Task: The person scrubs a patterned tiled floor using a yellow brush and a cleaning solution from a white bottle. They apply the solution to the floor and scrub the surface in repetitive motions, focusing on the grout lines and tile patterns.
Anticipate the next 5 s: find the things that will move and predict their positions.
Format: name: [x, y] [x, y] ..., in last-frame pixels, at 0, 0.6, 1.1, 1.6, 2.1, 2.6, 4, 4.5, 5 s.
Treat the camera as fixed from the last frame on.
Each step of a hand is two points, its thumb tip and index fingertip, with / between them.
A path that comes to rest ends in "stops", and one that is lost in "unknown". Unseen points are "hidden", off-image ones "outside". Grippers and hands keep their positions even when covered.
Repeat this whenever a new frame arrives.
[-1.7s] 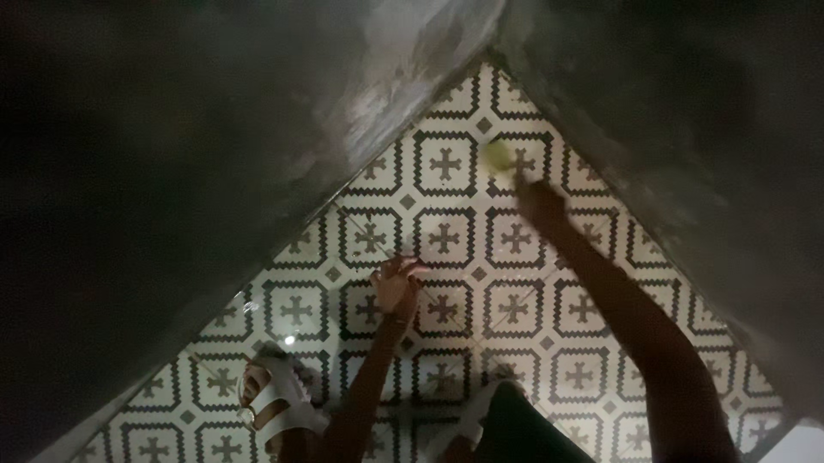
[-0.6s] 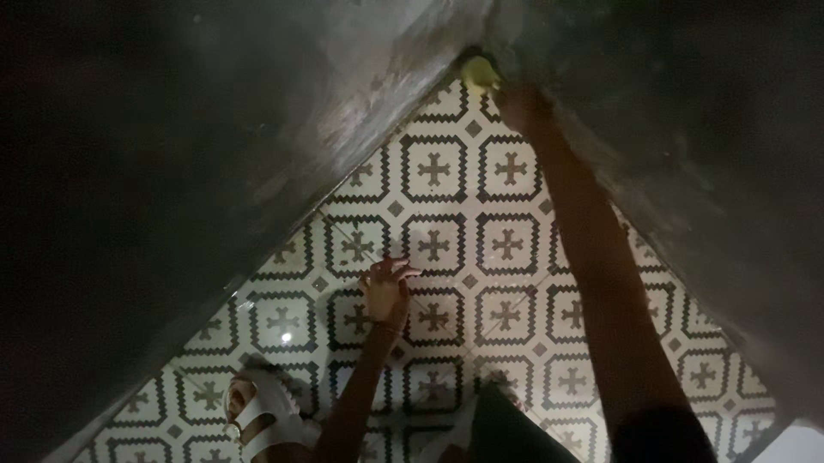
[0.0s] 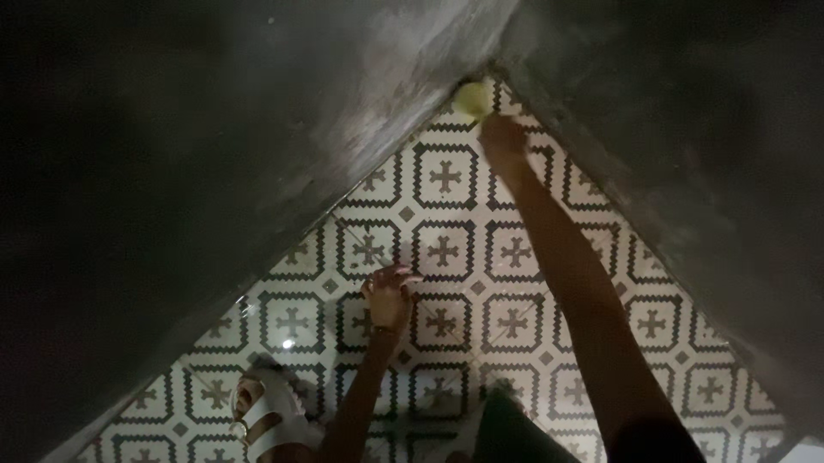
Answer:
yellow scrub brush: [475, 103] [399, 175] [370, 207] [310, 260] [354, 268] [409, 253] [357, 295] [433, 284] [432, 327]
left hand: [402, 287]/[416, 278] [379, 294]/[391, 286] [304, 387]/[307, 360] [308, 393]/[312, 367] [304, 357]/[315, 344] [320, 324]/[327, 315] [317, 318]/[321, 311] [342, 314]/[351, 309] [373, 324]/[380, 323]
right hand: [491, 154]/[502, 149] [429, 194]/[435, 190] [391, 236]/[397, 229] [328, 285]/[333, 275] [379, 294]/[386, 283] [418, 289]/[428, 282] [382, 316]/[382, 291] [404, 359]/[403, 327] [438, 365]/[448, 346]

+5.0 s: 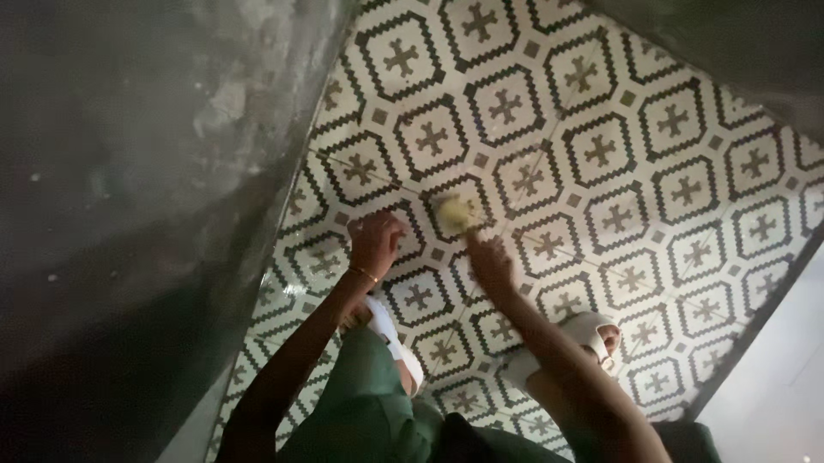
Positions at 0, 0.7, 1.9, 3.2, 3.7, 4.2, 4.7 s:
yellow scrub brush: [456, 219] [523, 202] [475, 188] [485, 233] [570, 209] [538, 220] [527, 210]
left hand: [397, 234]/[403, 230] [415, 235]/[425, 229] [416, 233]/[426, 227] [426, 241]/[440, 240] [445, 242]/[456, 240] [438, 226]/[449, 224] [444, 228]/[455, 226]
right hand: [475, 250]/[477, 229] [516, 236]/[528, 215] [487, 230]/[483, 203] [511, 250]/[511, 228] [580, 244]/[577, 219] [556, 256]/[564, 231] [542, 227]/[563, 204]

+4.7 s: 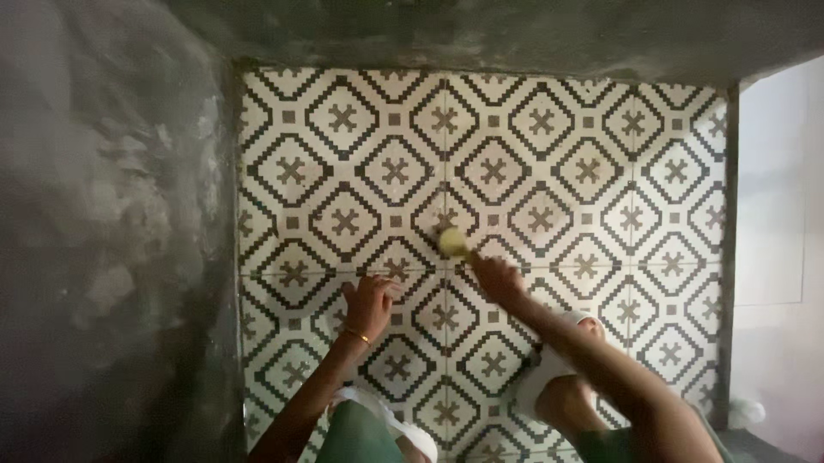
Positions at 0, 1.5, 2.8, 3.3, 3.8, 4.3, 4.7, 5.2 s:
yellow scrub brush: [456, 246] [543, 252] [688, 171] [637, 188] [559, 180] [592, 200] [583, 218] [591, 200]
left hand: [382, 296]/[391, 290] [429, 276]/[437, 275] [598, 229]/[615, 228] [601, 234]/[616, 237] [590, 234]/[604, 234] [584, 243]/[598, 242] stops
right hand: [476, 255]/[483, 228] [551, 272]/[550, 268] [697, 193]/[696, 194] [649, 211]/[650, 207] [590, 197]/[580, 199] [614, 233]/[606, 213] [604, 246]/[599, 232] [610, 223]/[597, 213]

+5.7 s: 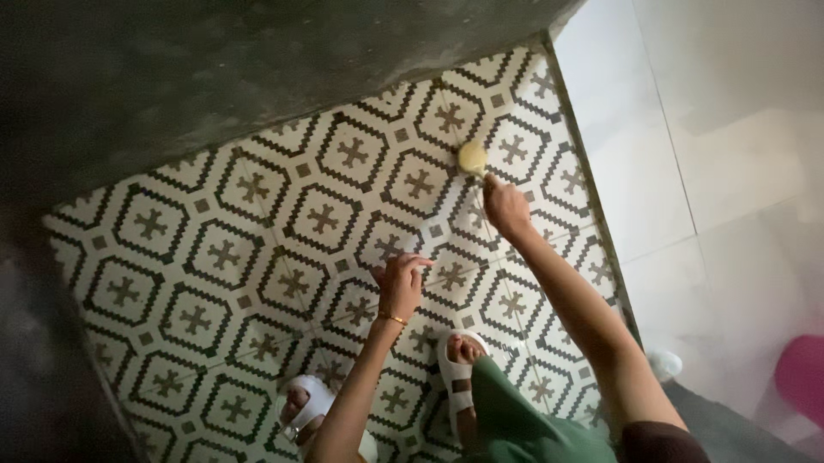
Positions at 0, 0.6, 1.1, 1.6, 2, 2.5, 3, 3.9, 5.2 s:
yellow scrub brush: [475, 161] [399, 200] [413, 162] [471, 92] [434, 94] [400, 114] [340, 169] [371, 217] [378, 102]
left hand: [415, 269]/[428, 264] [395, 274]/[406, 265] [389, 278]/[402, 270] [379, 277]/[388, 266] [377, 279]/[386, 269] [376, 279]/[386, 269] [372, 284]/[381, 273] [383, 287]/[391, 278] [341, 297]/[341, 285]
right hand: [479, 186]/[487, 200] [420, 217]/[425, 211] [433, 184]/[433, 167] [452, 125]/[461, 120] [459, 118]/[457, 110] [437, 133]/[440, 125] [378, 186]/[377, 181] [400, 215]/[394, 200] [389, 112]/[407, 107]

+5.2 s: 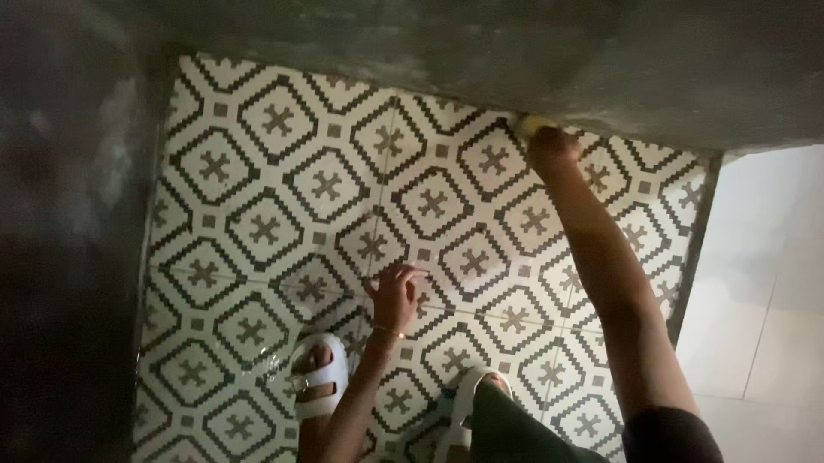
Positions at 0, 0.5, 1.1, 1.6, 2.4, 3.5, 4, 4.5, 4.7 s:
yellow scrub brush: [530, 127] [438, 114] [410, 130] [425, 169] [425, 228] [453, 324] [544, 330] [622, 352] [552, 344]
left hand: [411, 285]/[419, 275] [400, 285]/[408, 274] [389, 285]/[395, 272] [356, 275]/[364, 265] [349, 278]/[359, 269] [405, 293]/[417, 287] [453, 293]/[467, 291] [497, 307]/[511, 308] [508, 313]/[523, 315]
right hand: [537, 142]/[553, 146] [457, 136]/[466, 133] [432, 172]/[426, 150] [443, 193]/[441, 169] [446, 254]/[445, 232] [483, 335]/[469, 319] [554, 354]/[555, 351] [618, 373]/[612, 373] [562, 375]/[559, 377]

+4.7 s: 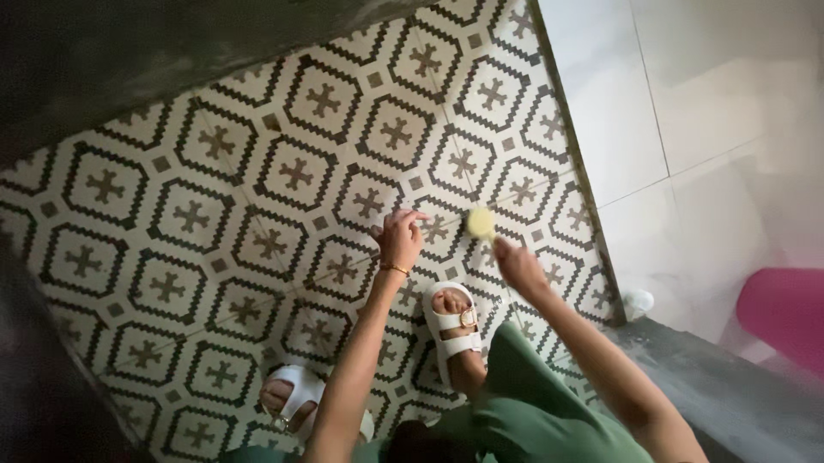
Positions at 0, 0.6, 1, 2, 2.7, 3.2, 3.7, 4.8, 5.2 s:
yellow scrub brush: [483, 225] [531, 201] [551, 184] [528, 158] [451, 185] [466, 148] [459, 109] [355, 222] [374, 163]
left hand: [413, 224]/[426, 218] [428, 225]/[442, 222] [431, 225]/[445, 221] [422, 218]/[435, 215] [405, 217]/[417, 211] [393, 219]/[404, 213] [367, 224]/[378, 213] [335, 238]/[338, 230] [251, 314]/[252, 308]
right hand: [502, 245]/[504, 249] [531, 223]/[532, 233] [554, 201]/[553, 209] [523, 178]/[525, 183] [469, 205]/[473, 201] [476, 166]/[483, 151] [460, 136]/[469, 139] [391, 224]/[382, 211] [394, 180]/[391, 172]

